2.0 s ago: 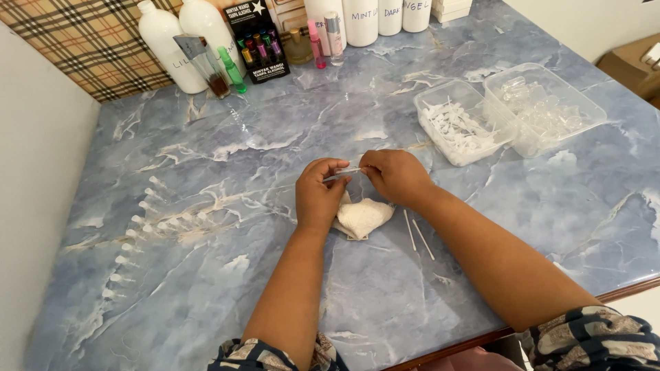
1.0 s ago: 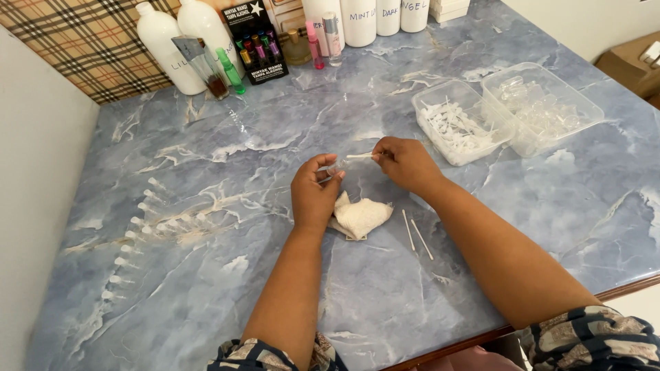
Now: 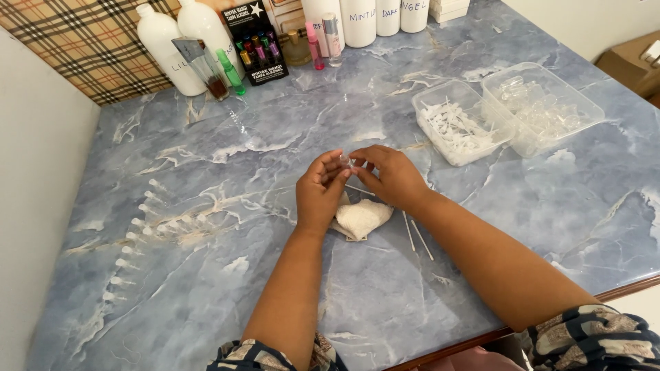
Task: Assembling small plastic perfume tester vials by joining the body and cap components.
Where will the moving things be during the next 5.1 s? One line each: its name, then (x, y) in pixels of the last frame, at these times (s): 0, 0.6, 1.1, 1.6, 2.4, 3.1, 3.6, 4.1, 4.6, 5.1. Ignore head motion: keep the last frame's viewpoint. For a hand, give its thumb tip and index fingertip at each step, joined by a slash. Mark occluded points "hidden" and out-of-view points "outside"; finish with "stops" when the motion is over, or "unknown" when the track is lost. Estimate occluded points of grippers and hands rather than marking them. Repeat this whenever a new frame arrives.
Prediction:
left hand: (349, 172)/(342, 152) (350, 166)/(349, 155) (351, 174)/(349, 157) (346, 168)/(336, 148) (350, 170)/(346, 156) (351, 178)/(350, 161) (346, 185)/(349, 160) (349, 185)/(342, 152) (364, 148)/(361, 125) (440, 123)/(445, 120)
right hand: (356, 170)/(352, 157) (356, 164)/(352, 165) (358, 171)/(351, 157) (356, 173)/(352, 151) (357, 173)/(353, 155) (359, 174)/(355, 163) (360, 173)/(355, 164) (361, 174)/(358, 160) (401, 114)/(399, 97) (456, 123)/(450, 115)

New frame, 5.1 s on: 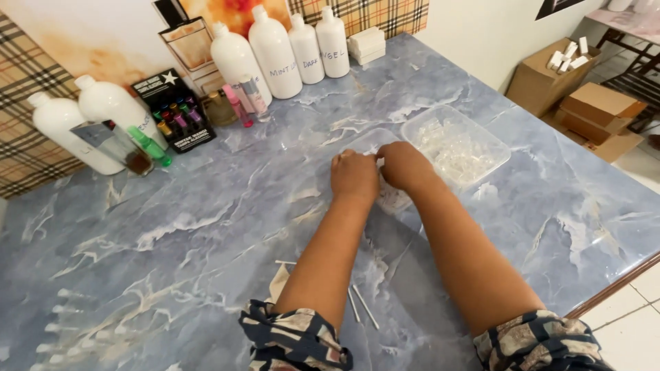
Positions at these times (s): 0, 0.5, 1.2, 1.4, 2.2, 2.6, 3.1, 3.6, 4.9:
white plastic vial cap: hidden hidden (340, 172) (307, 208) (264, 260) (266, 260) (267, 262) (269, 266) (253, 260)
white cotton swab: (287, 263) (287, 263) (287, 263) (287, 263) (298, 255) (283, 249) (280, 254) (285, 255) hidden
cream cloth: (279, 282) (279, 282) (279, 282) (279, 282) (279, 282) (279, 282) (279, 282) (279, 282) (288, 297)
left hand: (371, 170)/(375, 165) (369, 174)/(373, 175) (340, 184)/(341, 170) (309, 220)/(307, 205) (264, 266)/(263, 248) (267, 267)/(266, 248) (266, 268)/(268, 250) (269, 268)/(271, 253) (258, 264)/(248, 252)
right hand: (386, 167)/(381, 159) (386, 169)/(383, 163) (345, 170)/(342, 160) (311, 207)/(305, 199) (311, 250)/(315, 244) (297, 241)/(299, 242) (292, 246)/(291, 246) (297, 248)/(299, 247) (292, 307)/(291, 279)

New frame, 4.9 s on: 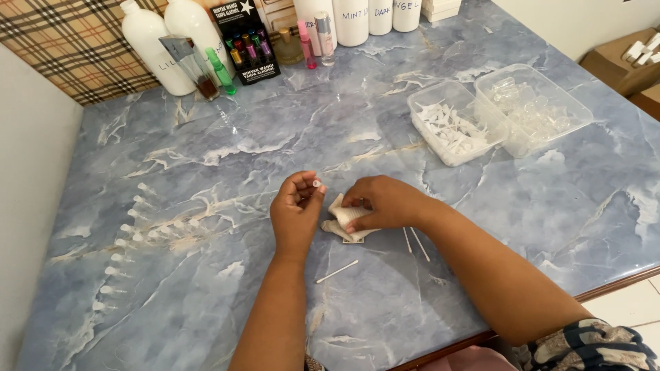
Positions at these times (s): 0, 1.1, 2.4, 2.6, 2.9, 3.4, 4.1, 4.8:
white plastic vial cap: (317, 183) (332, 187) (335, 191) (333, 190) (336, 190) (311, 182) (335, 184) (352, 159)
cream cloth: (350, 220) (345, 206) (346, 209) (346, 209) (347, 210) (348, 219) (361, 223) (361, 223)
left hand: (321, 188)/(314, 175) (334, 190)/(331, 180) (338, 191)/(330, 187) (333, 190)/(327, 187) (339, 193)/(334, 184) (310, 185)/(307, 173) (343, 191)/(336, 166) (349, 178)/(344, 156)
right hand: (348, 232)/(348, 209) (340, 200)/(340, 181) (346, 197)/(345, 185) (345, 198)/(345, 186) (347, 198)/(346, 186) (343, 218)/(343, 202) (340, 188)/(339, 180) (356, 158)/(355, 153)

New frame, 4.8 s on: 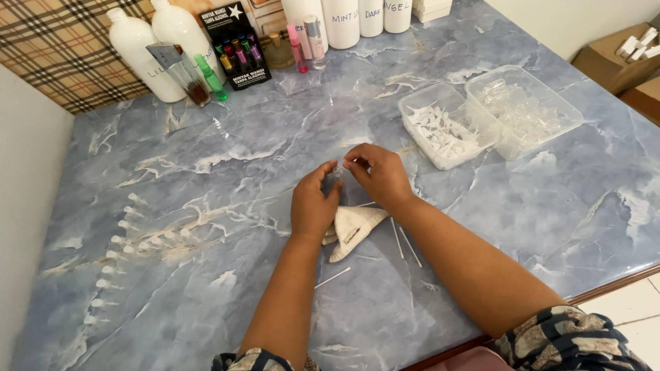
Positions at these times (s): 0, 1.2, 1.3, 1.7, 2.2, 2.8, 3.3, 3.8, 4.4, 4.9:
clear plastic tester vial: (338, 174) (343, 180) (342, 177) (347, 177) (343, 173) (344, 173) (339, 169) (339, 167) (342, 166) (348, 164)
white plastic vial cap: (343, 164) (340, 166) (340, 163) (339, 160) (334, 162) (346, 163) (336, 155) (337, 154) (340, 151) (349, 151)
left hand: (341, 183)/(335, 161) (335, 177)/(339, 166) (330, 174)/(338, 164) (338, 180)/(336, 163) (340, 179)/(336, 165) (339, 179)/(331, 159) (335, 176)/(330, 160) (336, 177)/(331, 159) (346, 182)/(336, 156) (341, 177)/(331, 149)
right hand: (348, 163)/(346, 158) (345, 193)/(338, 158) (345, 191)/(341, 156) (346, 190)/(342, 154) (346, 188)/(338, 157) (343, 180)/(343, 167) (343, 166)/(340, 159) (343, 172)/(344, 151) (349, 168)/(344, 148) (351, 168)/(369, 116)

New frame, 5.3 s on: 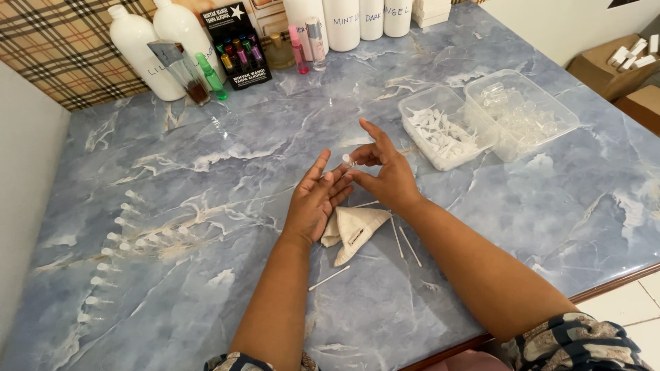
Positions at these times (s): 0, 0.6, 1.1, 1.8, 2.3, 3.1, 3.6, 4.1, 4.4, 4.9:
clear plastic tester vial: (348, 168) (343, 164) (339, 164) (340, 167) (347, 166) (339, 172) (255, 198) (196, 253) (193, 253) (188, 252)
white plastic vial cap: (346, 159) (348, 153) (353, 158) (354, 160) (353, 154) (344, 161) (256, 185) (192, 244) (188, 244) (183, 245)
left hand: (331, 174)/(326, 150) (335, 175)/(325, 154) (334, 175)/(317, 153) (338, 175)/(325, 156) (346, 180)/(333, 157) (341, 181)/(335, 163) (259, 209)/(250, 190) (194, 264)/(188, 251) stops
right hand: (349, 174)/(363, 121) (345, 174)/(351, 134) (353, 164)/(354, 153) (357, 165)/(356, 154) (353, 166)/(355, 143) (343, 176)/(342, 154) (266, 201)/(264, 180) (210, 254)/(198, 234) (210, 251)/(200, 233) (204, 250)/(205, 242)

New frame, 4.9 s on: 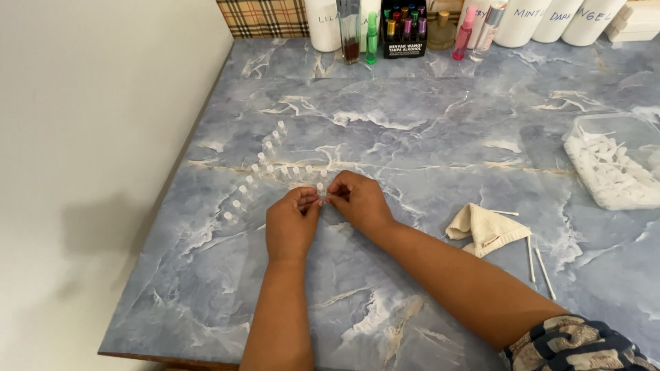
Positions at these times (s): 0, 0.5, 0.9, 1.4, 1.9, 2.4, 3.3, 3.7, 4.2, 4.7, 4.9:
left hand: (320, 202)/(316, 194) (321, 202)/(316, 193) (320, 203)/(316, 193) (316, 209)/(309, 206) (431, 171)/(427, 148) (479, 195)/(480, 179) (484, 204)/(485, 181) (485, 205)/(486, 181) (486, 202)/(488, 178) outside outside
right hand: (328, 198)/(331, 191) (329, 197)/(331, 194) (330, 197)/(333, 194) (339, 197)/(340, 194) (435, 160)/(432, 143) (477, 191)/(478, 182) (483, 191)/(482, 187) (484, 191)/(483, 186) (485, 190)/(485, 185) outside outside

